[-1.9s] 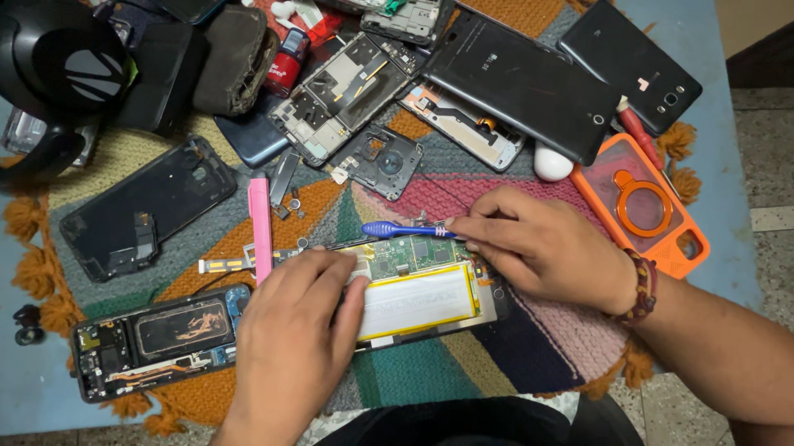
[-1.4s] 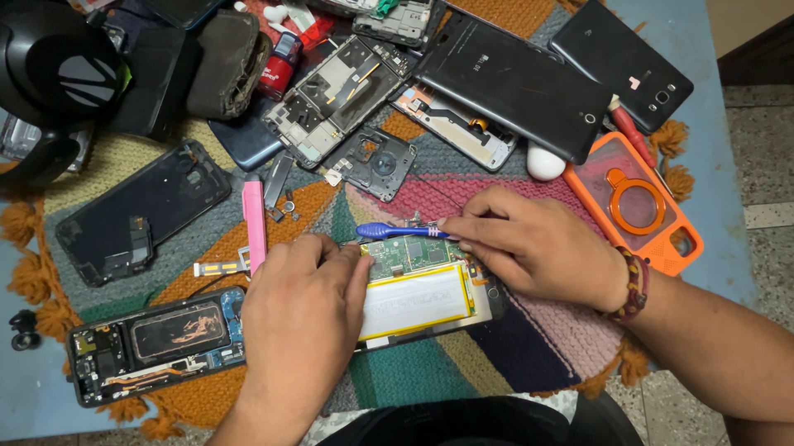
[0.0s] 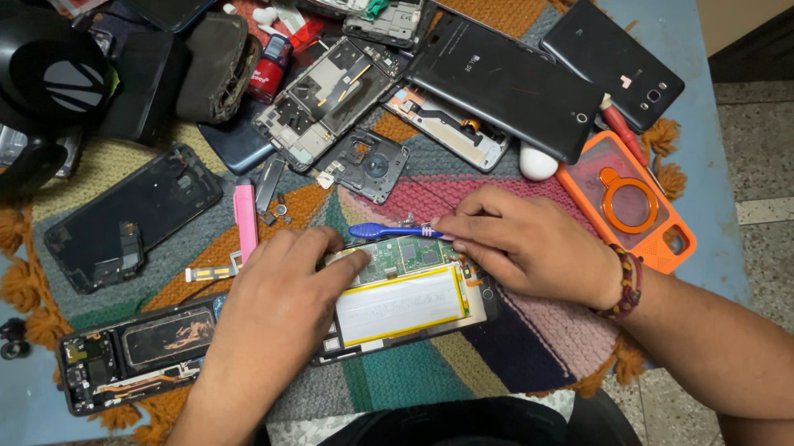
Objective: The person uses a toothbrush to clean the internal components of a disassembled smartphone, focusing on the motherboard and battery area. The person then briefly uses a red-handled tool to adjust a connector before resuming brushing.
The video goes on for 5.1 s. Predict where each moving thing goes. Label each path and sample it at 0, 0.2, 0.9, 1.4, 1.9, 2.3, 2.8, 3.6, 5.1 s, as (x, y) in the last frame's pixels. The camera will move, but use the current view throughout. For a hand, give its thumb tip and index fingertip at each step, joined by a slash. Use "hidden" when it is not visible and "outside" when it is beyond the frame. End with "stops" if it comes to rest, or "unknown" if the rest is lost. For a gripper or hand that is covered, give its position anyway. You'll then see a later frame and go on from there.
blue toothbrush: hidden (404, 230) (404, 229) (405, 232) (427, 242) (441, 257) (430, 254) (444, 252) (445, 212)
left hand: (335, 287)/(362, 256) (336, 282)/(360, 256) (338, 288)/(361, 254) (344, 292)/(345, 263) (360, 328)/(339, 278) (376, 345)/(338, 276) (381, 345)/(339, 273) (381, 344)/(342, 273) (385, 262)/(386, 245)

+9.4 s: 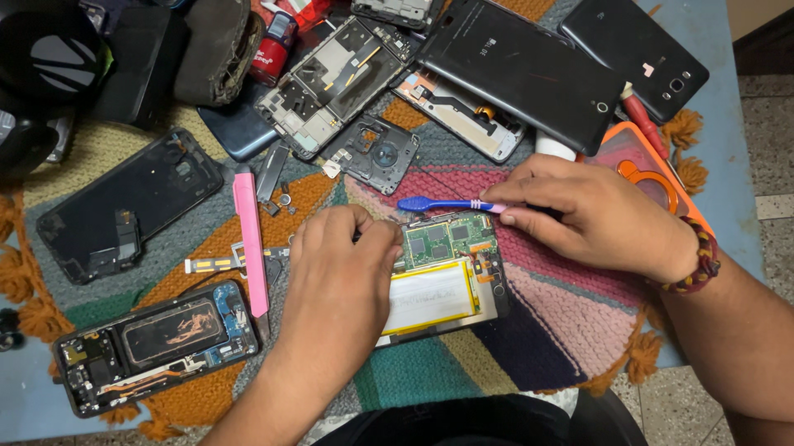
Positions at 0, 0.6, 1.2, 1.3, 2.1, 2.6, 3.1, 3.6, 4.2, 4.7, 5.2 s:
blue toothbrush: (452, 203) (451, 203) (451, 204) (451, 203) (451, 204) (452, 205) (451, 204) (452, 204) (458, 244) (444, 239) (447, 257)
left hand: (395, 251)/(392, 240) (391, 253)/(397, 236) (394, 253)/(399, 241) (395, 252)/(399, 239) (398, 253)/(395, 240) (395, 254)/(394, 243) (395, 252)/(394, 241) (390, 259)/(389, 243) (385, 337)/(365, 293) (391, 342)/(362, 292) (392, 342)/(364, 291)
right hand: (509, 223)/(490, 201) (509, 222)/(489, 199) (509, 222)/(488, 200) (508, 223)/(488, 200) (509, 223)/(489, 200) (509, 223)/(489, 200) (509, 223)/(489, 200) (509, 224)/(489, 201) (520, 247)/(491, 232) (519, 248)/(486, 235) (522, 258)/(485, 246)

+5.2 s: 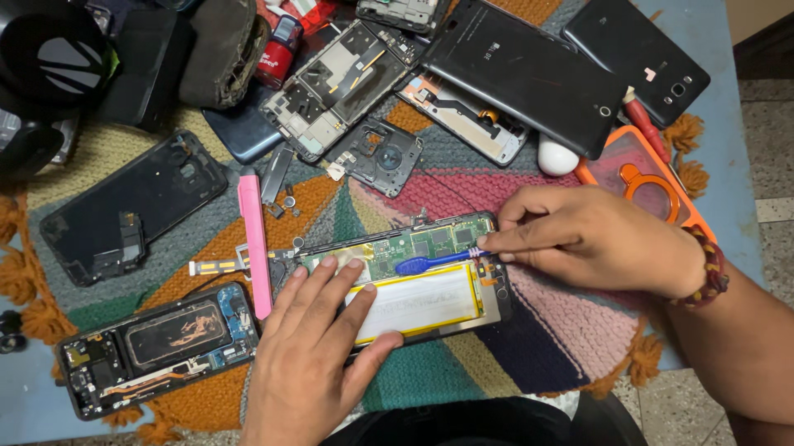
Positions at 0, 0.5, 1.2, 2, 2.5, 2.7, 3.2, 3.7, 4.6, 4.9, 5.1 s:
blue toothbrush: (450, 258) (448, 250) (451, 255) (469, 241) (468, 241) (467, 241) (460, 245) (469, 245) (460, 249) (459, 247) (461, 256)
right hand: (524, 259)/(487, 247) (520, 256)/(486, 243) (517, 259)/(487, 244) (534, 246)/(504, 232) (530, 248)/(502, 231) (529, 248)/(501, 230) (523, 252)/(495, 236) (534, 249)/(502, 235) (532, 250)/(496, 237) (530, 252)/(496, 238) (536, 257)/(499, 244)

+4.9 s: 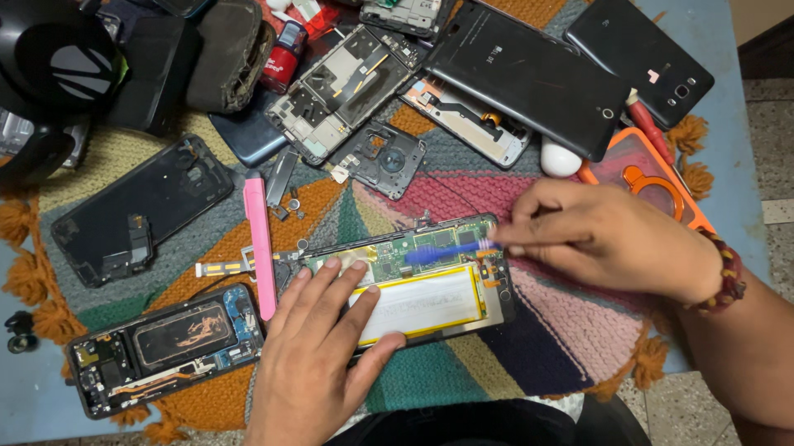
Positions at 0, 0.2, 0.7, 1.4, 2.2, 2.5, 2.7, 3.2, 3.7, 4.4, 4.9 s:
blue toothbrush: (462, 249) (463, 258) (468, 249) (468, 251) (450, 249) (443, 250) (462, 248) (472, 244) (463, 247) (466, 245) (474, 251)
right hand: (532, 254)/(498, 240) (538, 258)/(501, 246) (531, 256)/(491, 243) (542, 259)/(499, 246) (524, 258)/(486, 247) (514, 258)/(475, 245) (535, 258)/(496, 246) (538, 253)/(495, 240) (529, 256)/(488, 240) (548, 258)/(508, 241) (547, 259)/(502, 245)

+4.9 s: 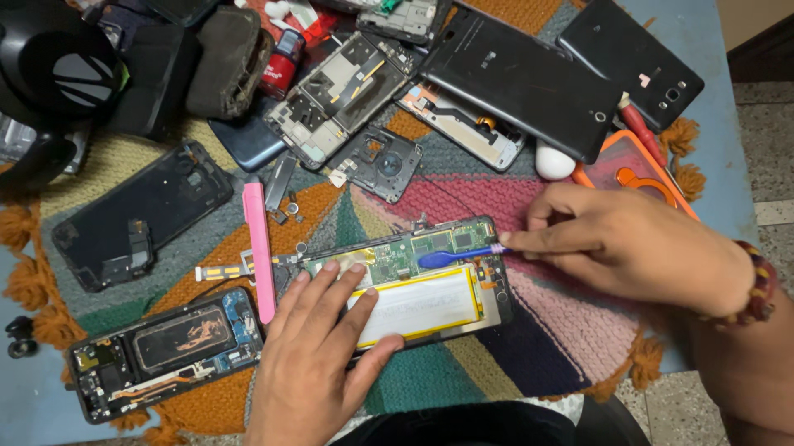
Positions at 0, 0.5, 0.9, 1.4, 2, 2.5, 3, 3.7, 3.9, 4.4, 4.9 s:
blue toothbrush: (471, 254) (480, 251) (477, 250) (460, 251) (473, 254) (469, 253) (482, 243) (479, 248) (459, 253) (456, 252) (469, 248)
right hand: (543, 262)/(499, 248) (550, 257)/(506, 242) (550, 256)/(506, 241) (534, 260)/(494, 246) (544, 262)/(495, 245) (544, 260)/(497, 246) (560, 251)/(520, 238) (547, 254)/(504, 241) (530, 262)/(491, 240) (529, 261)/(490, 247) (546, 255)/(503, 242)

